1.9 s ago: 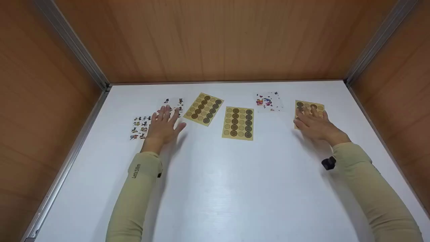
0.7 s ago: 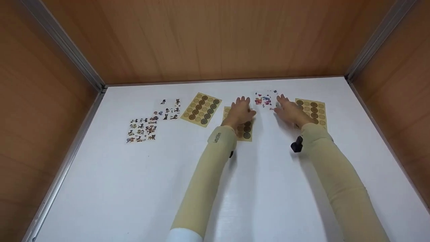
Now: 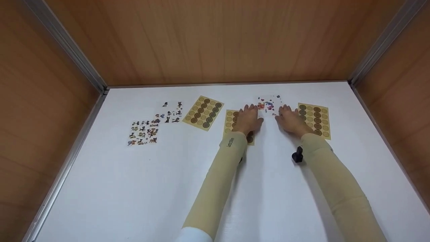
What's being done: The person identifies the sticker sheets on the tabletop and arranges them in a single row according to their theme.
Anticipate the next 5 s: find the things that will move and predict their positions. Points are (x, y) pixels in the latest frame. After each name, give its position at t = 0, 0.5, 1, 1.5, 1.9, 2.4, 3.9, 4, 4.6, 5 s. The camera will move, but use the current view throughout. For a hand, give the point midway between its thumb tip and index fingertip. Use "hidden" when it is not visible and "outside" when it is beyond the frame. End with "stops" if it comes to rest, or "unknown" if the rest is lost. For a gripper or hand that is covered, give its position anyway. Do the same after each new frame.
clear sticker sheet with pink and blue characters: (269, 104) (269, 107) (268, 107) (268, 107) (268, 107) (269, 106) (271, 107) (273, 106) (271, 98) (258, 106)

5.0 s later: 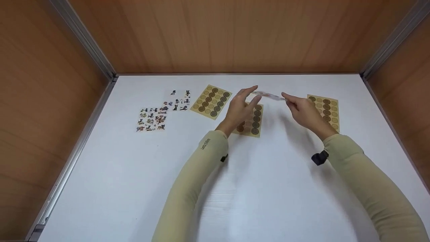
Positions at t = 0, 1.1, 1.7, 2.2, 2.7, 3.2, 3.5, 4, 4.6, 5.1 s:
clear sticker sheet with pink and blue characters: (267, 95) (241, 123) (222, 138) (200, 144) (173, 147) (160, 149) (156, 150) (152, 149) stops
left hand: (257, 92) (232, 122) (215, 139) (189, 144) (159, 147) (147, 148) (144, 148) (139, 148) stops
right hand: (281, 98) (256, 115) (233, 129) (210, 132) (182, 139) (169, 143) (164, 150) (161, 152) stops

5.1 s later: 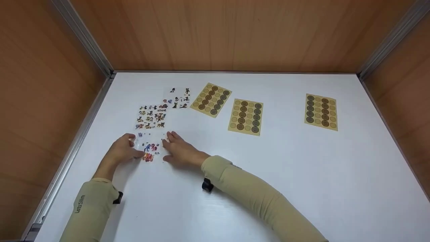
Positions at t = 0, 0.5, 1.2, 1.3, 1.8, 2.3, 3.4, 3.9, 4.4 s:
left hand: (136, 145) (134, 139) (133, 116) (133, 114) (137, 113) (143, 114) stops
right hand: (160, 149) (159, 148) (163, 128) (163, 126) (160, 128) (159, 129) (156, 130) unknown

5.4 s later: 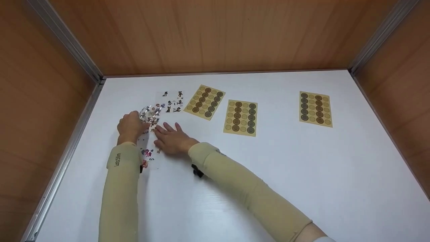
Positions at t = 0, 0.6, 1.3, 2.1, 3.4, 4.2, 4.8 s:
clear sticker sheet full of cartoon puppies: (149, 117) (148, 117) (153, 119) (185, 121) (200, 138) (181, 149) (180, 153)
left hand: (141, 123) (140, 112) (146, 118) (176, 115) (183, 133) (166, 144) (163, 144)
right hand: (151, 136) (151, 135) (155, 130) (191, 115) (209, 129) (192, 143) (188, 149)

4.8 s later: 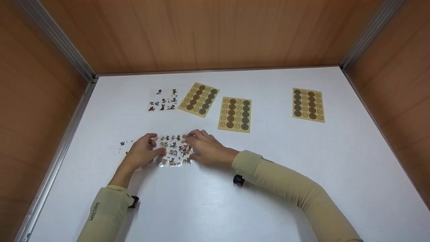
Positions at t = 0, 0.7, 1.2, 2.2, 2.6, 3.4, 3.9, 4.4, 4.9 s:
left hand: (157, 142) (158, 148) (159, 147) (160, 148) (160, 147) (156, 121) (147, 107) (153, 103) (152, 104)
right hand: (183, 147) (183, 150) (183, 150) (185, 149) (185, 148) (177, 126) (171, 118) stops

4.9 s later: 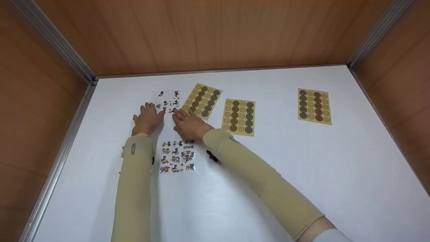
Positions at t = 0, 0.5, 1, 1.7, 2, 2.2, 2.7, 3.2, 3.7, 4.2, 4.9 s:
left hand: (153, 107) (153, 108) (154, 108) (155, 110) (158, 111) (157, 110) (156, 109) (157, 108) (160, 102) (163, 103) (163, 104)

